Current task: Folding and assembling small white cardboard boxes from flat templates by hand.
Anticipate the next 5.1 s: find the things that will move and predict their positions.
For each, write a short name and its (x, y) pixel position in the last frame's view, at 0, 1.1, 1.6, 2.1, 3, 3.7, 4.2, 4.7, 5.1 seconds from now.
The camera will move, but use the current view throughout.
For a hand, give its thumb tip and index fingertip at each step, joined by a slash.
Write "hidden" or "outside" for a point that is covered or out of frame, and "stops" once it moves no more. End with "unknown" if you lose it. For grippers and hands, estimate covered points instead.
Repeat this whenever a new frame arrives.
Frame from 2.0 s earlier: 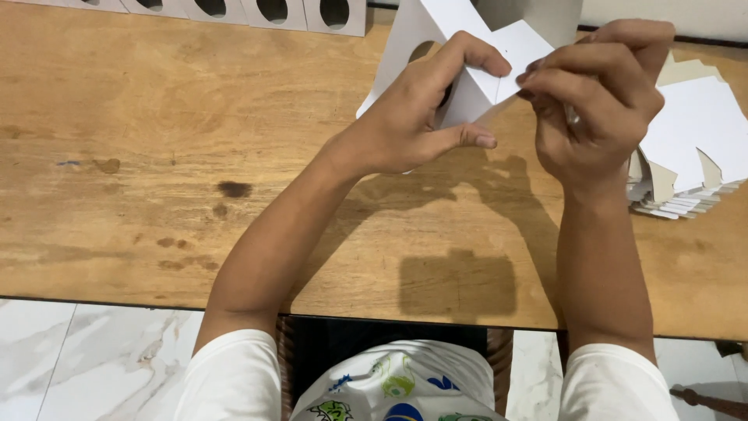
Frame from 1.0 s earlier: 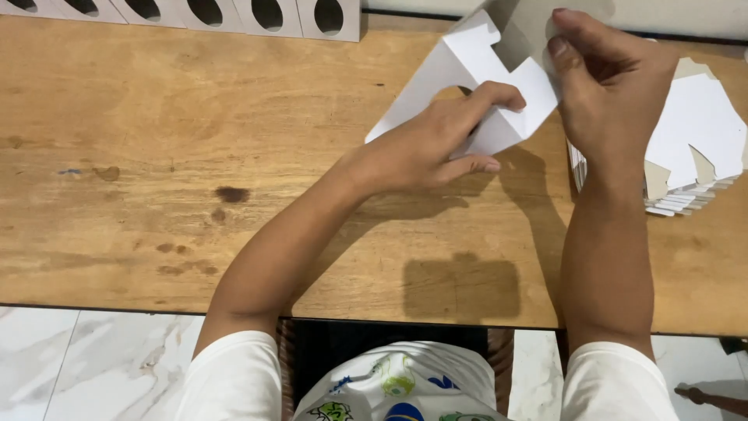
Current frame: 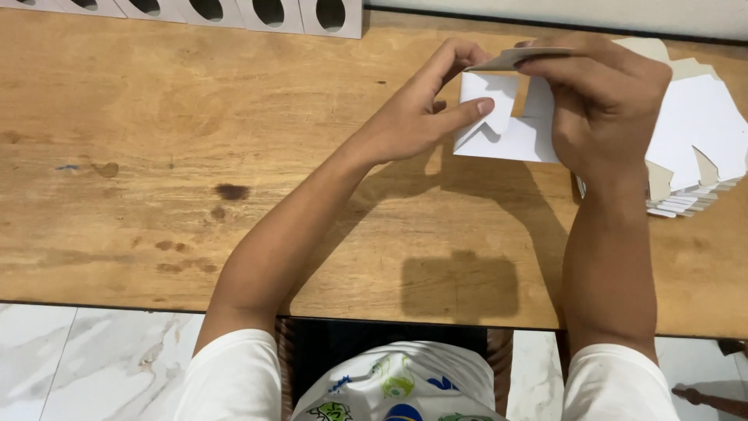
white cardboard box with oval window: (517, 108) (495, 153) (504, 68) (510, 73) (481, 48) (483, 53) (491, 56) (479, 52) (482, 54)
left hand: (490, 101)/(490, 67) (470, 96)/(495, 103) (447, 70)/(452, 6) (476, 106)/(460, 28) (504, 118)/outside (504, 144)/outside (521, 148)/outside (508, 141)/outside (512, 154)/outside
right hand: (559, 65)/(521, 68) (558, 58)/(557, 37) (502, 118)/outside (499, 127)/outside (551, 59)/(534, 83) (487, 119)/(499, 99) (488, 150)/(491, 119) (544, 60)/(527, 88) (481, 144)/(481, 112)

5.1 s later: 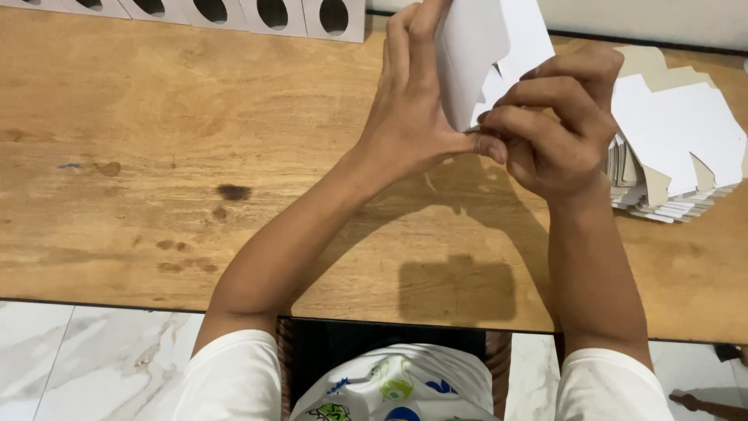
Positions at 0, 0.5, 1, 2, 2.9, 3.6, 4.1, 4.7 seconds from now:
white cardboard box with oval window: (486, 61) (474, 56) (482, 53) (518, 29) (493, 57) (501, 58) stops
left hand: (514, 159)/outside (509, 145)/outside (511, 134)/outside (484, 75)/(434, 18) (474, 78)/(465, 58) (483, 92)/(459, 97) (476, 96)/(451, 95) (467, 86)/(459, 79)
right hand: (484, 149)/(484, 117) (492, 85)/(491, 101) (565, 55)/(554, 85) (534, 66)/outside (525, 81)/(560, 20) (528, 78)/(571, 57) (515, 76)/(545, 42) (559, 61)/outside

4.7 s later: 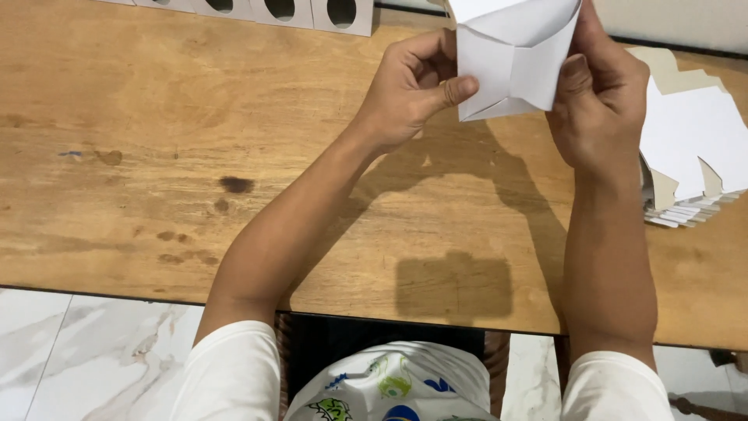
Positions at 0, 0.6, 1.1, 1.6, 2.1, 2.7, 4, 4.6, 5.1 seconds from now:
white cardboard box with oval window: (512, 49) (507, 40) (453, 120) (401, 153) (421, 130) (414, 160) (418, 167) (413, 133) (421, 160)
left hand: (478, 82)/(470, 75) (493, 98)/(495, 74) (478, 197)/(478, 190) (412, 208)/(412, 220) (402, 191)/(359, 202) (412, 198)/(411, 170) (411, 198)/(420, 189) (409, 196)/(379, 139) (400, 203)/(409, 194)
right hand: (575, 58)/outside (559, 56)/outside (518, 138)/(512, 124) (451, 173)/(459, 141) (471, 163)/(477, 147) (440, 185)/(440, 177) (449, 184)/(449, 183) (455, 171)/(451, 167) (456, 196)/(460, 145)

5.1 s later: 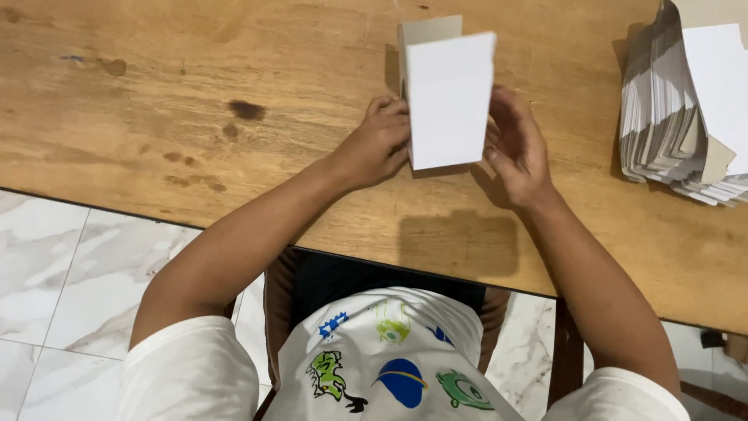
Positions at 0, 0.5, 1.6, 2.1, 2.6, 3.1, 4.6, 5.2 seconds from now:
white cardboard box with oval window: (448, 103) (458, 107) (447, 104) (449, 102) (449, 102) (445, 99) (442, 151) (467, 143)
left hand: (417, 151)/(428, 141) (436, 156)/(433, 136) (440, 164)/(421, 104) (441, 163)/(420, 102) (443, 164)/(419, 108) (440, 159)/(415, 105) (396, 114)/(424, 124) (391, 101)/(398, 81)
right hand: (480, 148)/(494, 88) (486, 139)/(514, 128) (446, 153)/(447, 151) (464, 139)/(466, 138) (456, 140)/(460, 147) (484, 124)/(486, 128) (526, 162)/(509, 124) (509, 131)/(523, 117)

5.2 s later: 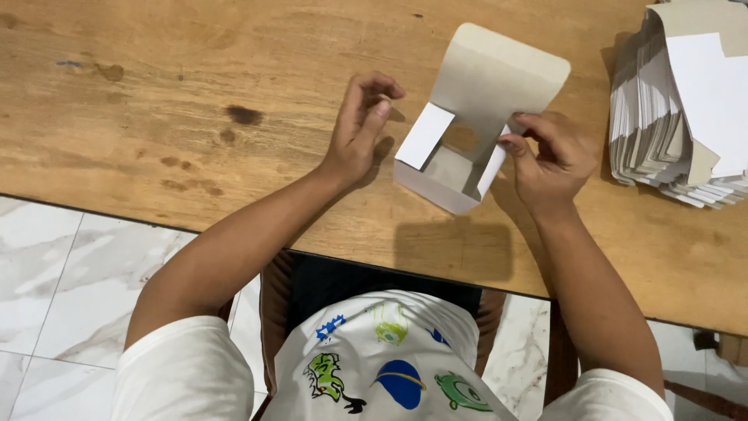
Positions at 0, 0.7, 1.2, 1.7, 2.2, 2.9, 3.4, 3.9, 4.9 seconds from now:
white cardboard box with oval window: (460, 147) (446, 131) (441, 122) (440, 121) (437, 122) (435, 120) (437, 116) (439, 116) (442, 139)
left hand: (386, 106)/(393, 87) (454, 201)/(447, 170) (449, 182)/(444, 163) (449, 180)/(444, 162) (447, 180)/(440, 163) (448, 182)/(441, 162) (448, 182)/(441, 160) (448, 184)/(446, 151) (417, 153)/(397, 60)
right hand: (501, 135)/(515, 122) (464, 158)/(463, 149) (470, 145)/(471, 134) (472, 136)/(477, 135) (463, 140)/(464, 147) (443, 165)/(442, 167) (471, 134)/(467, 144) (478, 133)/(482, 124) (489, 146)/(534, 121)

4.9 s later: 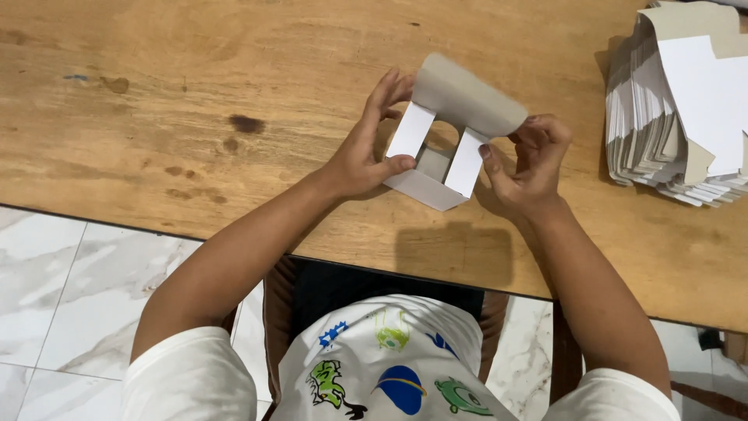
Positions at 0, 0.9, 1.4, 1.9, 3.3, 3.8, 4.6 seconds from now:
white cardboard box with oval window: (442, 145) (442, 141) (442, 143) (444, 142) (448, 140) (441, 135) (456, 113)
left hand: (418, 159)/(396, 70) (424, 204)/(429, 145) (427, 178)/(436, 147) (438, 172)/(447, 156) (443, 172)/(437, 149) (437, 193)/(432, 167) (448, 141)/(458, 119)
right hand: (488, 151)/(531, 126) (466, 169)/(462, 158) (454, 177)/(455, 153) (439, 167)/(442, 162) (475, 157)/(477, 154) (486, 147)/(491, 109) (464, 134)/(470, 129)

